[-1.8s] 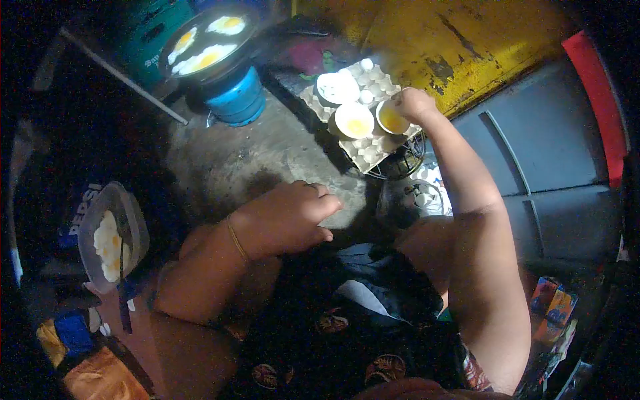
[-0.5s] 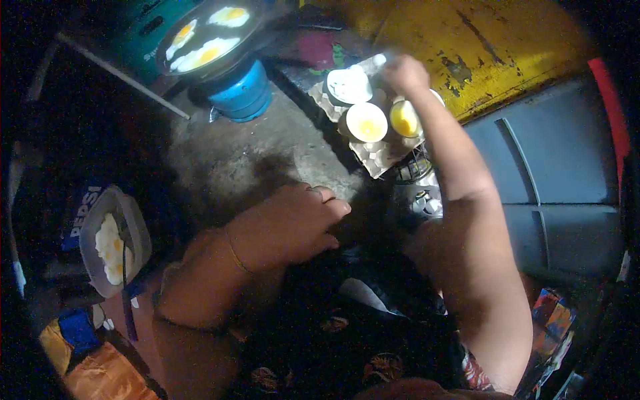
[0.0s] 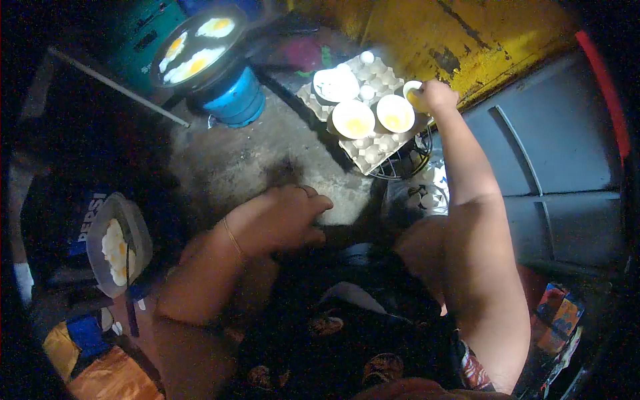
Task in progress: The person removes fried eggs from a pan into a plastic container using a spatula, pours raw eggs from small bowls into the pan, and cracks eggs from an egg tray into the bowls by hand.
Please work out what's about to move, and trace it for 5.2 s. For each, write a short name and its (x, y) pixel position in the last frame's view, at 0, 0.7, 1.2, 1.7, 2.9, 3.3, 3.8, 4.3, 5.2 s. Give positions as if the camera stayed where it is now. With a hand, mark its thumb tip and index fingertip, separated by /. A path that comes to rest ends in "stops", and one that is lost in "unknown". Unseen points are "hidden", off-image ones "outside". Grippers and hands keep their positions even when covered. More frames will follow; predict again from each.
metal spatula with purple handle: (129, 285) (129, 285) (129, 285) (129, 285) (129, 285) (128, 277) (134, 284) (144, 114) (158, 78)
left hand: (317, 235)/(326, 206) (317, 213)/(324, 184) (311, 215)/(314, 188) (304, 235)/(304, 206) (126, 327)/(103, 319) (134, 311)/(128, 305) (124, 315)/(129, 316) (123, 170)/(113, 152) (135, 115)/(134, 106)
right hand: (417, 95)/(425, 93) (425, 88)/(431, 83) (427, 92)/(439, 87) (452, 147)/(456, 146) (451, 141)/(446, 135) (424, 134)/(417, 124) (426, 143)/(422, 140) (455, 151)/(455, 152) (476, 163)/(475, 163)

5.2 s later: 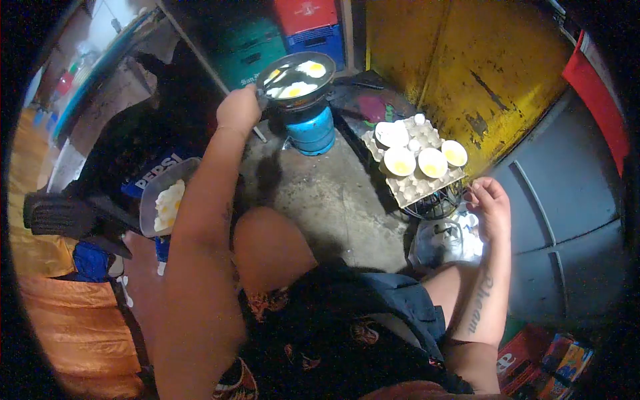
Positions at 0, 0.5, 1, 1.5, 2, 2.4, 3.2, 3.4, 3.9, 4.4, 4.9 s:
metal spatula with purple handle: (269, 87) (274, 83) (277, 80) (272, 83) (273, 87) (282, 86) (285, 84) (273, 86) (280, 80) (278, 82) (276, 87)
left hand: (254, 101)/(253, 96) (259, 93)/(258, 92) (264, 88)/(263, 88) (255, 91)/(255, 91) (251, 98)/(252, 95) (263, 102)/(265, 98) (267, 102)/(268, 98) (248, 105)/(250, 100) (264, 99)/(262, 96) (262, 100)/(262, 95) (261, 103)/(257, 97)
right hand: (475, 184)/(475, 184) (468, 180)/(469, 181) (461, 179)/(462, 179) stops

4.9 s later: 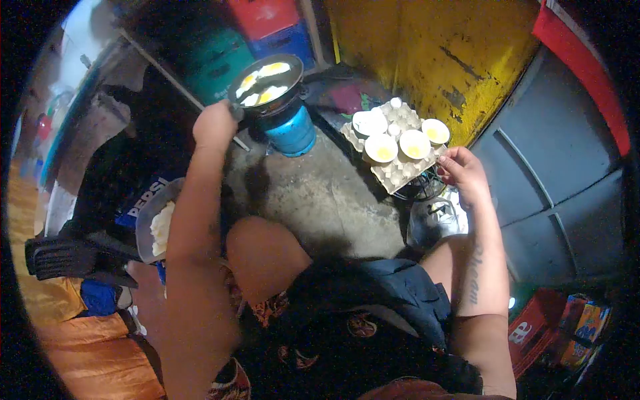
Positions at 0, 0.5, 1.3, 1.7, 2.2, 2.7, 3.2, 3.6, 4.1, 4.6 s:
metal spatula with purple handle: (246, 96) (241, 100) (252, 93) (249, 92) (250, 94) (216, 100) (216, 94) (226, 98) (220, 99) (231, 112)
left hand: (233, 115)/(229, 109) (225, 121)/(224, 114) (235, 114)/(231, 104) (233, 115)/(229, 106) (233, 118)/(230, 109) (187, 129)/(191, 116) (188, 110)/(193, 106) (204, 117)/(206, 107) (205, 115)/(200, 112) (218, 126)/(223, 128)
right hand: (440, 157)/(442, 159) (441, 157)/(444, 158) (438, 162)/(440, 162) (434, 160)/(436, 160) (435, 161)/(438, 162) (437, 165)/(440, 166) (420, 167)/(423, 164) (424, 171)/(427, 166) (422, 175)/(427, 170) (417, 181)/(421, 175)

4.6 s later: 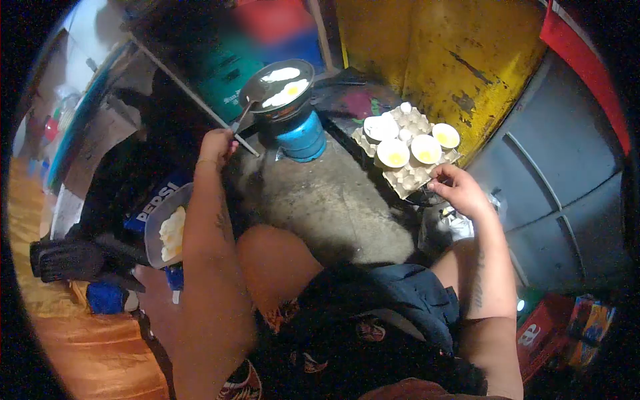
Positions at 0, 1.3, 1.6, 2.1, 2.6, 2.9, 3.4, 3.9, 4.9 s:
metal spatula with purple handle: (242, 117) (253, 112) (254, 108) (257, 107) (257, 111) (241, 112) (231, 115) (241, 123) (237, 109)
left hand: (230, 131)/(234, 133) (238, 125)/(242, 133) (238, 126)/(241, 133) (241, 124)/(245, 130) (242, 127)/(245, 133) (228, 135)/(225, 129) (200, 138)/(208, 126) (218, 146)/(222, 132) (230, 132)/(224, 125)
right hand: (430, 187)/(434, 181) (429, 197)/(430, 185) (429, 198)/(430, 185) (430, 200)/(430, 186) (427, 199)/(427, 185) (426, 198)/(426, 184) (425, 200)/(425, 186) (430, 203)/(428, 189) (423, 200)/(423, 185)

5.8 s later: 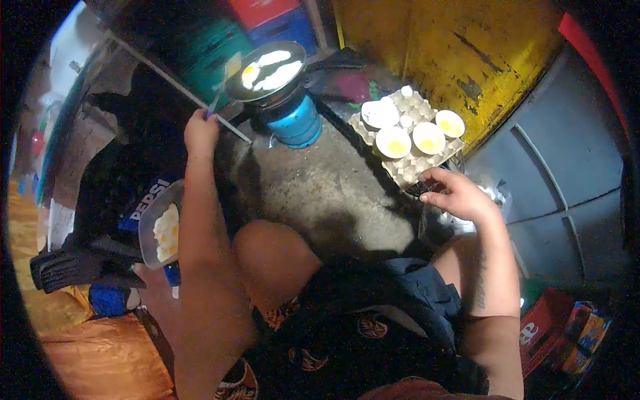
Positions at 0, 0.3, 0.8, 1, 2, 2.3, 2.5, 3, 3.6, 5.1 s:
metal spatula with purple handle: (218, 96) (226, 84) (221, 87) (210, 83) (217, 104) (229, 105) (228, 97) (203, 96) (215, 94) (208, 100)
left hand: (213, 115)/(206, 111) (214, 102)/(211, 97) (200, 101)/(199, 98) (194, 110)/(188, 103) (209, 135)/(202, 127) (217, 121)/(212, 113) (211, 110)/(211, 104) (169, 110)/(175, 104) (188, 112)/(192, 108) (184, 125)/(187, 115)

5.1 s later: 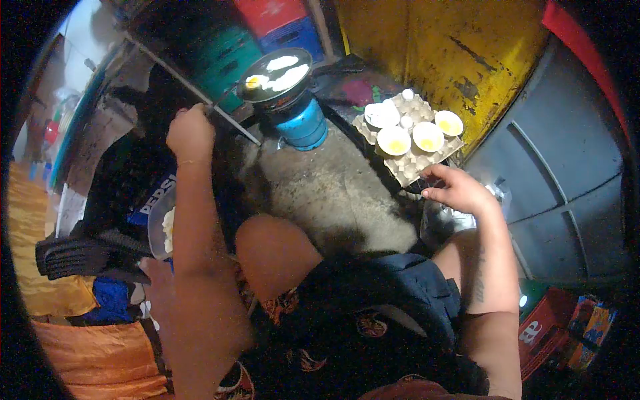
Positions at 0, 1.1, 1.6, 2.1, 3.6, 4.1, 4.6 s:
metal spatula with purple handle: (222, 97) hidden (239, 101) (247, 109) (237, 106) (203, 119) (191, 124)
right hand: (428, 194)/(426, 176) (421, 197)/(422, 180) (424, 199)/(424, 181) (425, 198)/(424, 181) (399, 190)/(399, 177) (231, 191)/(232, 194) (193, 205)/(198, 210)

